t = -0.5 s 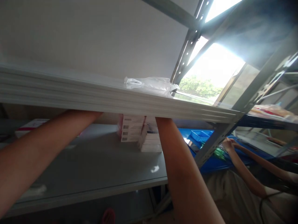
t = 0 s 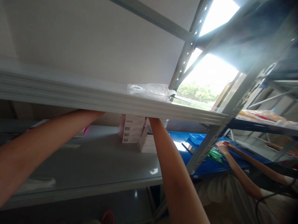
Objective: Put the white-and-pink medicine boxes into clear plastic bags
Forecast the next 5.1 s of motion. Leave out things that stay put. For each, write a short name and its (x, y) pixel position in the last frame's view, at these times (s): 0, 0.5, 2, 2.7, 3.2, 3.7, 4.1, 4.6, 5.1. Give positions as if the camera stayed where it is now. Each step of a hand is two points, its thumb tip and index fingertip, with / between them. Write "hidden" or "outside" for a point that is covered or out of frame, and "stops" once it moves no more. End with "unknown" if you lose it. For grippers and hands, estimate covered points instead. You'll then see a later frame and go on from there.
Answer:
white-and-pink medicine box: hidden (103, 122) (90, 163) (74, 169) (81, 162) (85, 165) (88, 162) (89, 161) (91, 159)
clear plastic bag: hidden (90, 125) (59, 175) (4, 195) (41, 180) (53, 190) (58, 184) (66, 180) (73, 178)

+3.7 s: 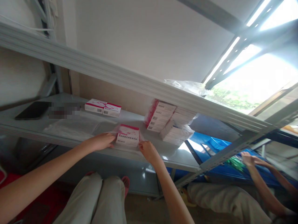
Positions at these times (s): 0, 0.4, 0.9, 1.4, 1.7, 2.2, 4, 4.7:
left hand: (112, 146)/(115, 143) (122, 142)/(128, 130) (127, 124)/(126, 128) (126, 122)/(124, 125) (123, 128)/(124, 126) (99, 141)/(105, 131) (74, 139)/(81, 139) (124, 130)/(127, 120)
right hand: (141, 146)/(138, 147) (138, 138)/(137, 133) (138, 130)/(137, 127) (140, 128)/(137, 129) (141, 135)/(140, 130) (137, 147)/(139, 135) (131, 145)/(130, 127) (134, 144)/(135, 130)

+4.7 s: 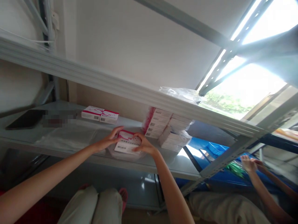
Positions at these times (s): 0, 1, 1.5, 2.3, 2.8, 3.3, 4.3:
white-and-pink medicine box: (127, 143) (128, 114) (129, 121) (124, 120) stops
clear plastic bag: (126, 153) (126, 153) (126, 153) (126, 153) (126, 153) (126, 153) (132, 163)
left hand: (121, 138)/(124, 128) (124, 120)/(127, 109) (123, 126)/(128, 117) (118, 123)/(120, 116) (121, 121)/(121, 114) (100, 136)/(104, 135) (118, 155)/(117, 148)
right hand: (132, 152)/(132, 137) (132, 122)/(131, 110) unknown

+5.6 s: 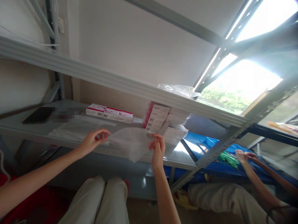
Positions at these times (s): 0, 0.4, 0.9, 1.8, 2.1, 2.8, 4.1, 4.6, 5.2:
clear plastic bag: (132, 142) (131, 150) (133, 153) (126, 138) (129, 139) (135, 141) (134, 143) (133, 145) (132, 152)
left hand: (108, 138)/(110, 136) (105, 134)/(109, 131) (110, 135)/(110, 137) (114, 124)/(116, 123) (127, 145)/(129, 137) (115, 137)/(115, 140) (106, 150)/(117, 152) (114, 153)/(120, 153) (111, 156)/(119, 154)
right hand: (156, 138)/(154, 137) (163, 139)/(161, 133) (161, 137)/(159, 139) (132, 148)/(136, 140) (136, 144)/(132, 143) (153, 149)/(150, 148) (158, 161)/(156, 161) (133, 131)/(133, 128) (126, 133)/(126, 133)

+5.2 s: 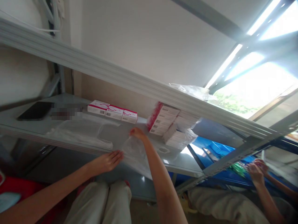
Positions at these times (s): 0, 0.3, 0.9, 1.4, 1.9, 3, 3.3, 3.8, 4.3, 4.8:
clear plastic bag: (136, 156) (135, 161) (132, 161) (129, 154) (95, 133) (74, 130) (79, 130) (86, 133) stops
left hand: (114, 161)/(123, 159) (112, 166)/(120, 162) (111, 170)/(116, 166) (102, 163)/(109, 160) (64, 142)/(77, 136) (47, 138)/(58, 135) (53, 131)/(70, 126) (82, 121)/(86, 115) (85, 124)/(86, 118) (84, 123)/(85, 118)
right hand: (130, 134)/(130, 134) (133, 128)/(132, 129) (130, 133)/(130, 135) (126, 124)/(126, 124) (90, 106)/(93, 108) (77, 110)/(80, 110) (76, 105)/(77, 105) (93, 114)/(92, 110) (88, 121)/(92, 118) (89, 121)/(92, 117)

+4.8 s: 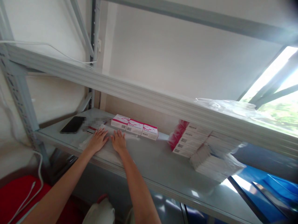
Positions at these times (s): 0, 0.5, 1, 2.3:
clear plastic bag: (109, 149) (115, 148) (117, 147) (111, 147)
right hand: (112, 136)/(114, 131) (125, 139)/(128, 134) (94, 162)/(102, 145) (119, 171)/(127, 154)

